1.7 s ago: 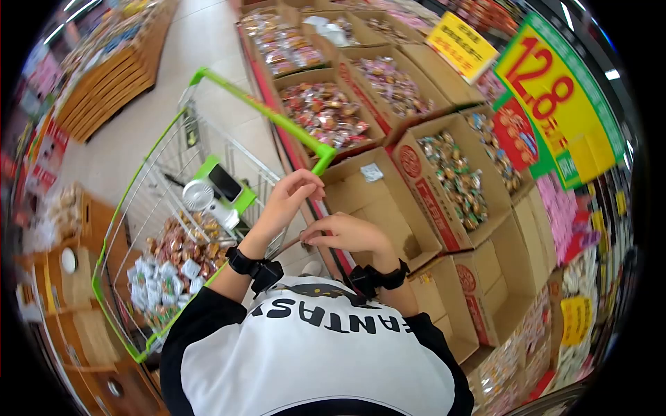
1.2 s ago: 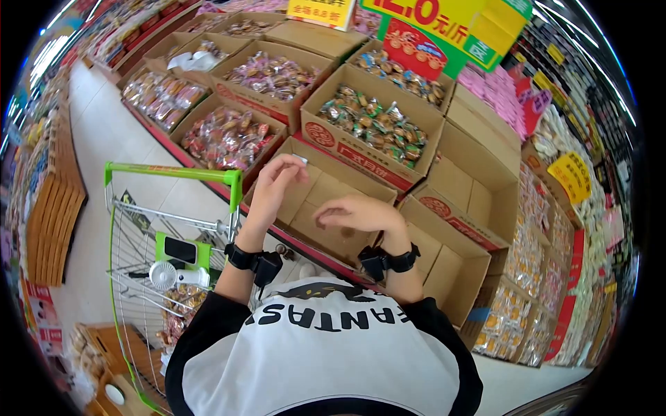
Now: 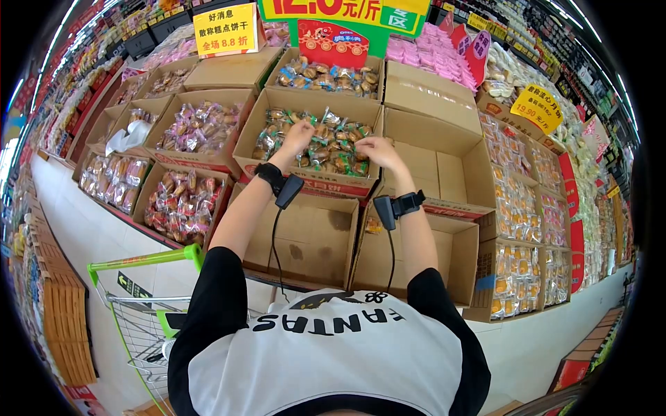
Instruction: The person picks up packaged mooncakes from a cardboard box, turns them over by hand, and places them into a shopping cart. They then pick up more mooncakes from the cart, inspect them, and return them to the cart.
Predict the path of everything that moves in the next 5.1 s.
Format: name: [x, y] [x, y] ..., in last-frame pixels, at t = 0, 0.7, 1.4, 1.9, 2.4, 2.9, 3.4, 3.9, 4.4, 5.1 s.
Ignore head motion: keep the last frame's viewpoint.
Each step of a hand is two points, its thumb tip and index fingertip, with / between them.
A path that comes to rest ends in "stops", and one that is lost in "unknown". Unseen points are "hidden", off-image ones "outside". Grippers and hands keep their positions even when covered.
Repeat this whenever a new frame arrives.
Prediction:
mooncake in clear and green wrapper: hidden [346, 153] [347, 143] [351, 146] [360, 147] [360, 148] [362, 149] [362, 146] [314, 179] [286, 210]
mooncake in clear and green wrapper: hidden hidden hidden hidden hidden [320, 152] [332, 142] [323, 149] [297, 191] [274, 217]
left hand: [312, 125]/[314, 127] [327, 141]/[329, 136] [344, 127]/[342, 131] [339, 130]/[340, 137] [323, 145]/[321, 149] [312, 147]/[322, 148] [331, 127]/[330, 125] [311, 134]/[311, 134] [275, 176]/[278, 176] [254, 215]/[253, 219]
right hand: [358, 145]/[356, 142] [355, 146]/[351, 143] [360, 142]/[362, 133] [356, 148]/[356, 137] [366, 143]/[365, 135] [365, 144]/[365, 135] [366, 142]/[366, 135] [369, 139]/[368, 133] [336, 158]/[320, 160] [278, 230]/[277, 186]

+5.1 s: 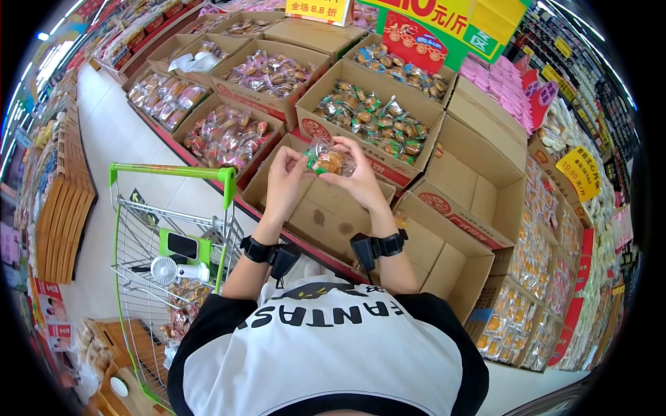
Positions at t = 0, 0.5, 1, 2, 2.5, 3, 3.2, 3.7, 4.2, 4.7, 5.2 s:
mooncake in clear and green wrapper: [336, 160] [285, 177] [229, 235] [147, 342] [166, 364] [185, 380] [177, 395] hidden hidden hidden hidden
mooncake in clear and green wrapper: [323, 163] [281, 190] [236, 246] [159, 350] [171, 367] [192, 387] [187, 399] hidden hidden hidden hidden
left hand: [305, 155]/[302, 158] [259, 196]/[253, 194] [243, 260]/[208, 237] [168, 354]/[141, 350] [173, 375]/[167, 368] [183, 389]/[188, 385] [175, 400]/[178, 394] [181, 389]/[181, 384] [185, 358]/[180, 353] [184, 325]/[181, 320] [242, 258]/[242, 249]
right hand: [323, 175]/[335, 136] [283, 201]/[281, 155] [243, 255]/[214, 217] [165, 355]/[128, 327] [174, 373]/[153, 353] [186, 383]/[175, 366] [177, 393]/[160, 382] [187, 369]/[184, 367] [192, 353]/[188, 353] [203, 324]/[199, 322] [263, 260]/[254, 258]

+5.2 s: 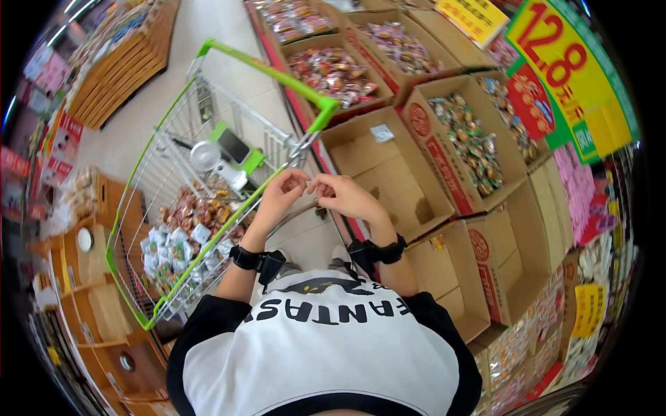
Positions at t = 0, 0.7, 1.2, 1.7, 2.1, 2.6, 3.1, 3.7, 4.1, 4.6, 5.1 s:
left hand: [302, 185]/[307, 177] [402, 183]/[409, 181] [436, 188]/[443, 189] [495, 160]/[499, 160] [512, 146]/[515, 147] [494, 159]/[491, 158] [469, 169]/[464, 168] [458, 174]/[458, 178] [462, 176]/[464, 177] [471, 178]/[467, 172] [466, 163]/[467, 159]
right hand: [321, 199]/[314, 192] [417, 207]/[416, 198] [474, 237]/[476, 230] [551, 265]/[555, 257] [547, 209]/[550, 202] [481, 174]/[482, 179] [466, 182]/[466, 188] [463, 188]/[464, 190] [467, 187]/[468, 189] [469, 186]/[469, 190] [487, 173]/[483, 171]

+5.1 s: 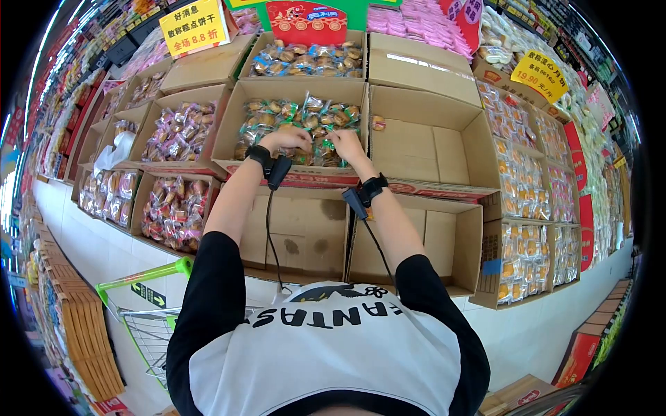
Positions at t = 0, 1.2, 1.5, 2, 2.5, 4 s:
mooncake in clear and green wrapper: [301, 154] [225, 245] [215, 268] [203, 294] [202, 307] [236, 347]
mooncake in clear and green wrapper: [328, 150] [293, 182] [285, 207] [232, 283] [209, 323] [244, 343]
left hand: [309, 149]/[308, 142] [204, 238]/[221, 219] [183, 261]/[210, 242] [176, 289]/[192, 268] [180, 306]/[192, 282] [253, 351]/[215, 314]
right hand: [332, 132]/[328, 134] [307, 205]/[304, 142] [288, 224]/[290, 157] [234, 302]/[208, 252] [220, 339]/[183, 302] [254, 347]/[221, 340]

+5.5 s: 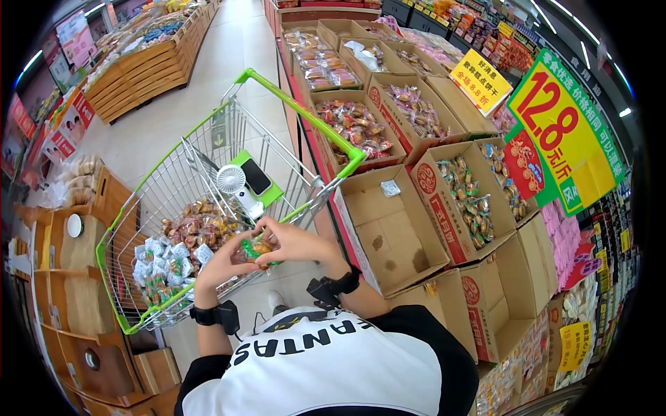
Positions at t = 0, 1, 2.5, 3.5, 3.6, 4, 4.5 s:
mooncake in clear and green wrapper: [250, 250] [176, 275] hidden hidden hidden hidden hidden
mooncake in clear and green wrapper: [263, 248] [184, 270] hidden hidden hidden hidden hidden
left hand: [258, 267]/[256, 230] [179, 276]/[170, 269] [176, 257]/[178, 251] [317, 217]/[323, 213] [337, 215]/[343, 211] [400, 221]/[404, 221] [444, 219]/[443, 225]
right hand: [262, 262]/[259, 229] [178, 265]/[187, 253] [188, 256]/[183, 252] [340, 216]/[331, 206] [359, 216]/[351, 206] [419, 218]/[416, 213] [479, 234]/[473, 233]

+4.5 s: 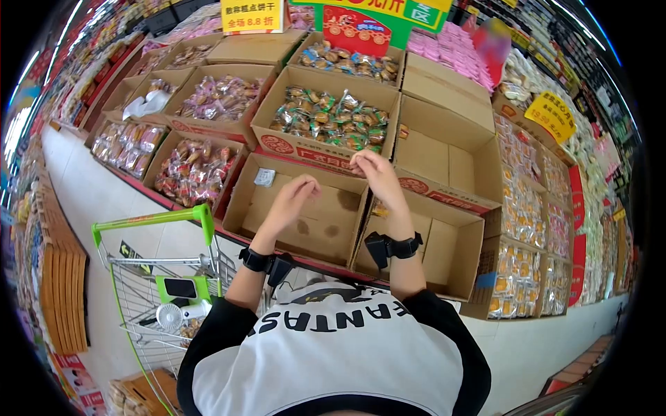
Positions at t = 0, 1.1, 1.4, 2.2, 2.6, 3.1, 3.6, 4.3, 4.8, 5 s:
mooncake in clear and green wrapper: hidden hidden hidden hidden hidden [353, 148] [353, 130] [333, 120] [304, 149] [278, 160]
mooncake in clear and green wrapper: hidden hidden hidden hidden hidden hidden [357, 141] [342, 138] [341, 170] [334, 171]
left hand: [312, 182]/[318, 186] [357, 129]/[349, 134] [356, 138]/[356, 139] [351, 156]/[353, 152] [352, 157]/[355, 154] [351, 152]/[353, 151] [357, 132]/[351, 132] [334, 128]/[328, 115] [304, 161]/[295, 145] [276, 169]/[266, 155]
right hand: [359, 155]/[353, 160] [361, 131]/[367, 136] [360, 147]/[364, 150] [353, 161]/[363, 160] [352, 161]/[361, 161] [349, 158]/[363, 157] [348, 138]/[362, 128] [333, 144]/[344, 125] [335, 162]/[336, 158] [338, 161]/[329, 150]

